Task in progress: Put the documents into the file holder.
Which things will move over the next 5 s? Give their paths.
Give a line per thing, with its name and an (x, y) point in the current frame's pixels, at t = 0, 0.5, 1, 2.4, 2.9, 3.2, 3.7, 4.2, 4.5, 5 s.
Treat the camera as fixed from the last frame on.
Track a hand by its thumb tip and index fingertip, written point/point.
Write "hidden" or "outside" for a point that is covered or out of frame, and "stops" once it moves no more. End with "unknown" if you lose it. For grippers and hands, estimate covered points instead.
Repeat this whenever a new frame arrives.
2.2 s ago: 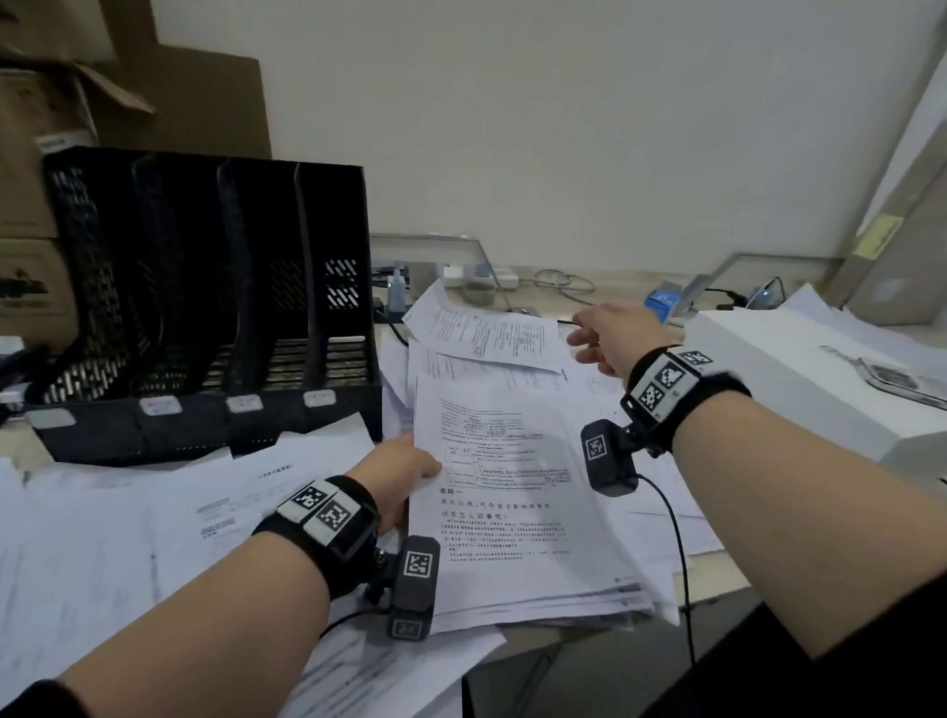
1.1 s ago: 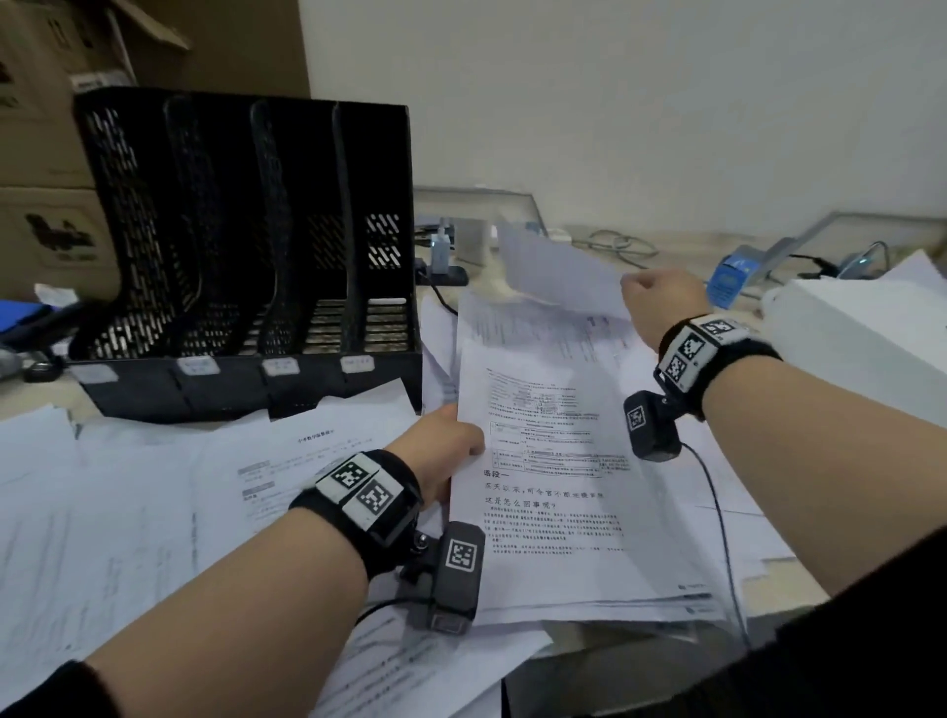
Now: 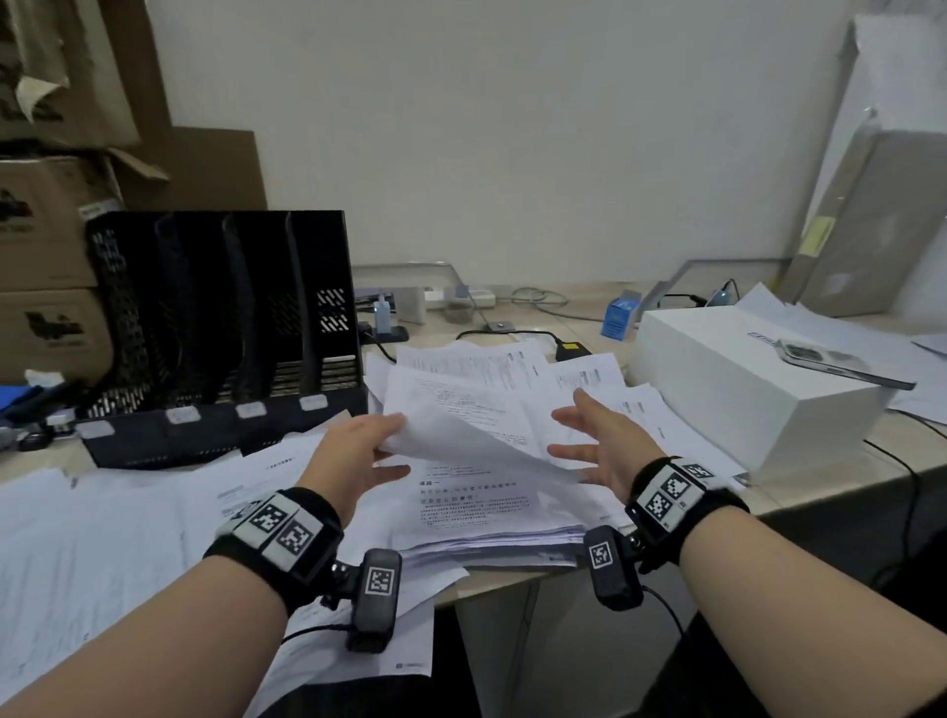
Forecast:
stack of printed papers: (473, 500) (475, 475) (475, 476) (492, 450) (469, 395) (422, 396) (399, 350) (415, 369) (419, 432) (427, 434)
left hand: (399, 419)/(406, 429) (405, 460)/(404, 447) (398, 469)/(407, 453) (423, 495)/(442, 464) (356, 400)/(406, 376) (288, 371)/(315, 360) (292, 362)/(298, 350) (322, 385)/(322, 364) (336, 426)/(338, 410) (332, 424)/(343, 408)
right hand: (575, 393)/(552, 415) (547, 457)/(555, 471) (559, 478)/(568, 497) (563, 480)/(571, 469) (546, 372)/(603, 292) (521, 367)/(522, 356) (511, 360)/(510, 341) (502, 387)/(506, 375) (497, 441)/(491, 422) (500, 430)/(498, 415)

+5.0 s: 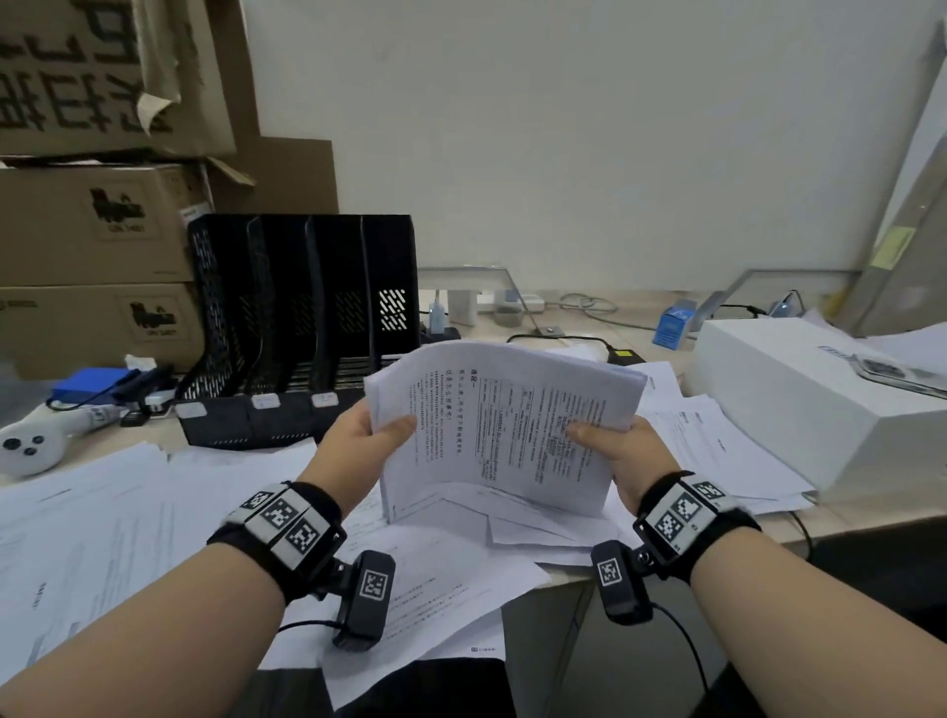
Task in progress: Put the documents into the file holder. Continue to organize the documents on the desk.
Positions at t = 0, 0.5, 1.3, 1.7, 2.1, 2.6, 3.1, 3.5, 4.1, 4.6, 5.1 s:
stack of printed papers: (500, 429) (506, 418) (401, 361) (349, 344) (285, 268) (221, 246) (238, 281) (213, 307) stops
printed paper sheet: (422, 585) (422, 585) (422, 585) (422, 585) (422, 585) (422, 585) (422, 585) (422, 585) (422, 585) (422, 585) (397, 504)
left hand: (407, 415)/(416, 401) (415, 420)/(425, 412) (316, 398)/(324, 392) (259, 407)/(269, 397) (213, 380)/(222, 378) (229, 363)/(225, 365) (226, 378)/(229, 359) (219, 377)/(222, 359) (363, 475)/(368, 479) (488, 570)/(484, 520) (512, 618)/(494, 529)
right hand: (565, 431)/(563, 416) (571, 442)/(570, 419) (519, 360)/(511, 359) (385, 340)/(385, 346) (292, 291)/(276, 277) (222, 263)/(198, 239) (230, 310)/(235, 289) (222, 332)/(268, 303) (478, 393)/(476, 411) (573, 520)/(583, 486) (572, 528)/(565, 498)

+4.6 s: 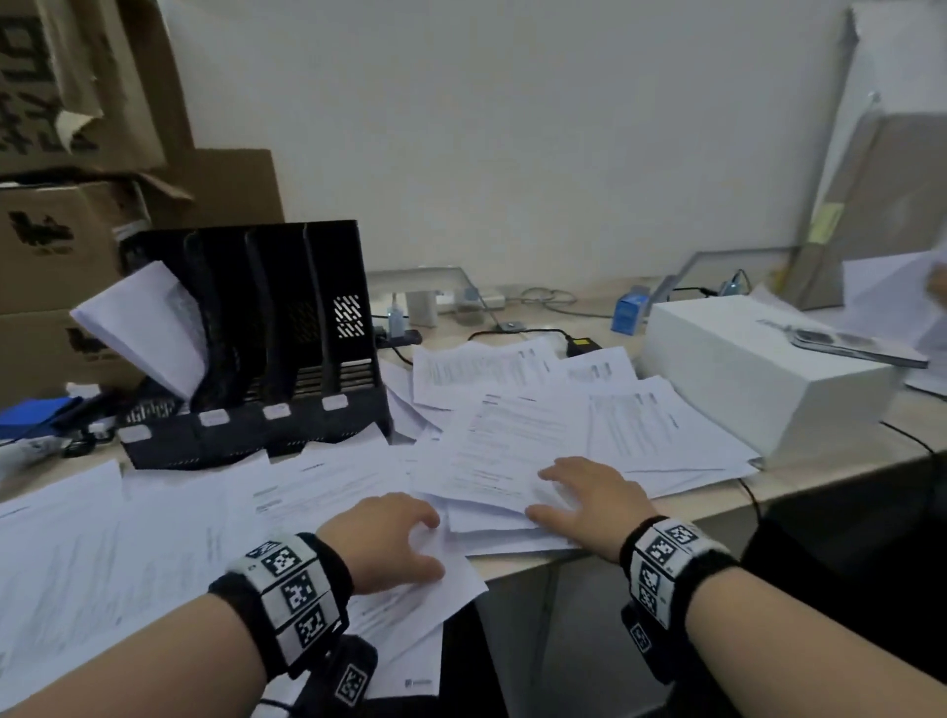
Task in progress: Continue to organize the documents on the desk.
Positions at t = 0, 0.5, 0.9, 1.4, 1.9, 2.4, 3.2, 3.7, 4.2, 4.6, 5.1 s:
stack of printed papers: hidden hidden hidden hidden (468, 447) (518, 465) (553, 386) (461, 437) (457, 452) stops
printed paper sheet: (355, 496) (348, 508) (315, 512) (390, 400) hidden hidden hidden hidden hidden hidden hidden
printed paper sheet: (644, 426) (644, 426) (644, 426) (644, 426) (644, 426) (644, 426) (644, 426) (644, 426) (585, 414) (590, 415) (564, 414)
left hand: (446, 563)/(443, 516) (470, 608)/(452, 523) (411, 559)/(421, 544) (394, 434)/(423, 431) (540, 517)/(537, 498) (514, 518)/(549, 500) (391, 403)/(414, 427) (393, 478)/(408, 470) (388, 488)/(404, 478) (386, 491)/(402, 481) (386, 496)/(401, 486)
right hand: (528, 506)/(539, 473) (529, 514)/(523, 486) (550, 464)/(526, 463) (568, 512)/(541, 518) (573, 506)/(575, 506) (586, 470)/(578, 482) (605, 414)/(595, 397) (550, 441)/(545, 422) (559, 450)/(555, 443) (569, 454)/(568, 475) (615, 420)/(611, 445)

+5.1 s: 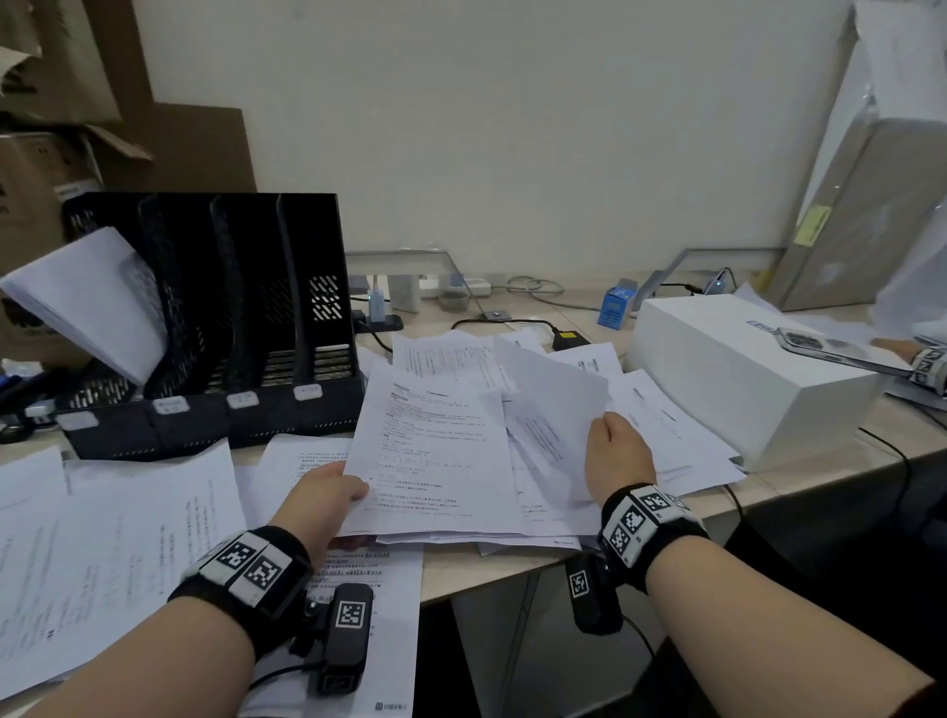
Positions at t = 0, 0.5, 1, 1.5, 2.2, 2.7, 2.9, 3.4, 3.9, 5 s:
stack of printed papers: (436, 456) (427, 473) (437, 463) (438, 457) (432, 457) (440, 453) (437, 420) (448, 435) (448, 444) (457, 459)
printed paper sheet: (555, 415) (464, 448) (456, 446) hidden hidden hidden hidden hidden hidden hidden
printed paper sheet: hidden (638, 433) (638, 433) (593, 412) (434, 450) hidden hidden hidden hidden hidden
printed paper sheet: (589, 361) (589, 361) (589, 361) (589, 361) (589, 361) (589, 361) (589, 361) (544, 370) (585, 329) (410, 435)
left hand: (360, 495)/(377, 485) (368, 444)/(378, 470) (372, 483)/(367, 488) (347, 504)/(354, 440) (353, 497)/(359, 455) (372, 493)/(380, 480) (362, 474)/(378, 454) (377, 483)/(392, 463) (378, 482)/(393, 463) (395, 448)/(397, 466)
right hand: (605, 420)/(599, 447) (542, 486)/(516, 489) (553, 483)/(565, 451) (595, 414)/(582, 410) (540, 496)/(492, 484) (566, 431)/(559, 437) (583, 410)/(573, 419) (574, 381)/(569, 394) (585, 364)/(578, 356) (530, 414)/(517, 398)

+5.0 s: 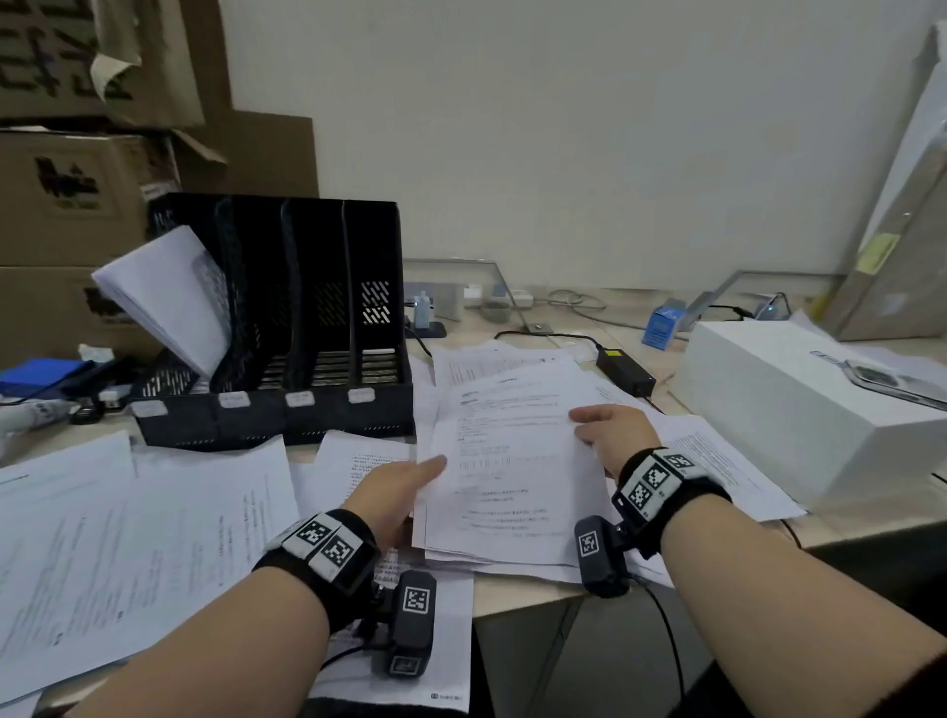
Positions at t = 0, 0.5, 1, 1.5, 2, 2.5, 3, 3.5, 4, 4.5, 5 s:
printed paper sheet: (500, 361) (500, 361) (500, 361) (500, 361) (500, 361) (500, 361) (500, 361) (500, 361) (507, 366) (511, 345) (551, 266)
left hand: (446, 459)/(446, 476) (453, 458)/(442, 421) (448, 482)/(455, 461) (450, 479)/(456, 459) (451, 477)/(456, 457) (453, 477)/(459, 457) (451, 479)/(457, 457) (450, 479)/(458, 457) (451, 477)/(457, 456) (450, 479)/(458, 457) (444, 483)/(459, 465)
right hand: (582, 433)/(568, 416) (605, 353)/(605, 358) (592, 384)/(602, 389) (577, 399)/(601, 404) (582, 404)/(604, 403) (573, 400)/(599, 402) (568, 401)/(586, 390) (566, 404)/(590, 396) (577, 404)/(590, 394) (574, 380)/(578, 370) (613, 298)/(618, 290)

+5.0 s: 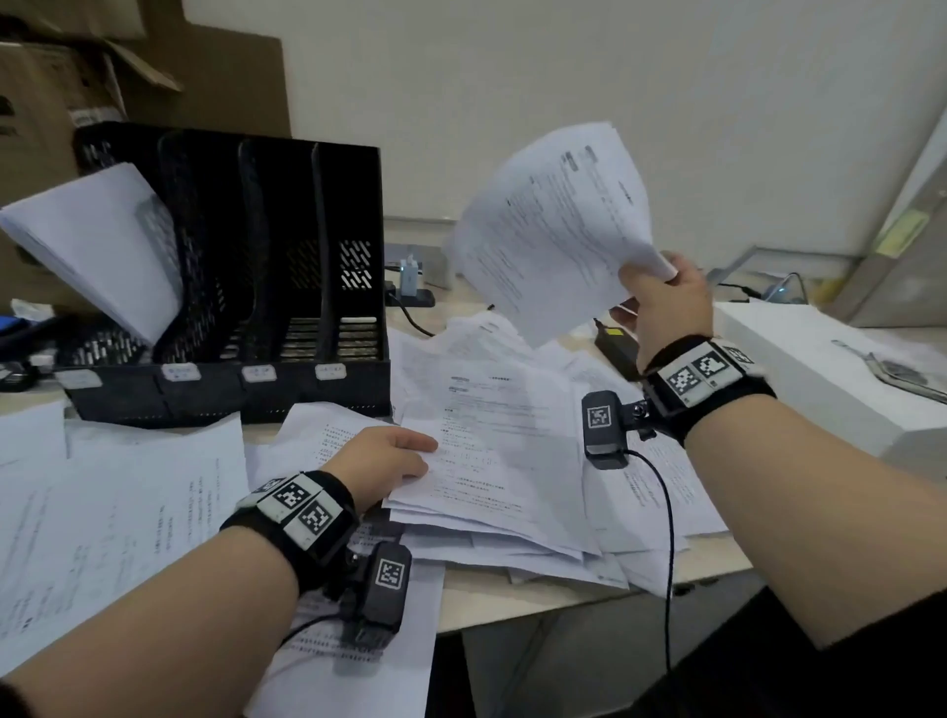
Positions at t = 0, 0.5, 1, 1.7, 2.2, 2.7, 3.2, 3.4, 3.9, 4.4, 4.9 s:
stack of printed papers: (488, 452) (498, 474) (505, 500) (491, 527) (485, 525) (496, 512) (489, 488) (490, 489) (495, 452) (495, 404) (503, 395)
printed paper sheet: (555, 229) (587, 332) (512, 487) hidden hidden hidden hidden hidden hidden hidden hidden
printed paper sheet: hidden hidden hidden (414, 350) (416, 370) (484, 310) (495, 458) (492, 472) hidden hidden hidden
left hand: (421, 473)/(439, 453) (391, 411)/(434, 466) (424, 503)/(419, 452) (422, 508)/(446, 480) (413, 508)/(446, 481) (427, 473)/(440, 466) (418, 459)/(402, 433) (445, 475)/(437, 459) (416, 456)/(443, 366) (405, 369)/(454, 281) (369, 357)/(365, 339)
right hand: (624, 272)/(631, 263) (672, 354)/(714, 302) (575, 434)/(596, 385) (424, 382)/(410, 383) (431, 360)/(431, 354) (519, 288)/(497, 281) (519, 517)/(501, 517) (501, 547)/(488, 546) (582, 452)/(580, 410) (618, 373)/(618, 356) (621, 385)/(624, 376)

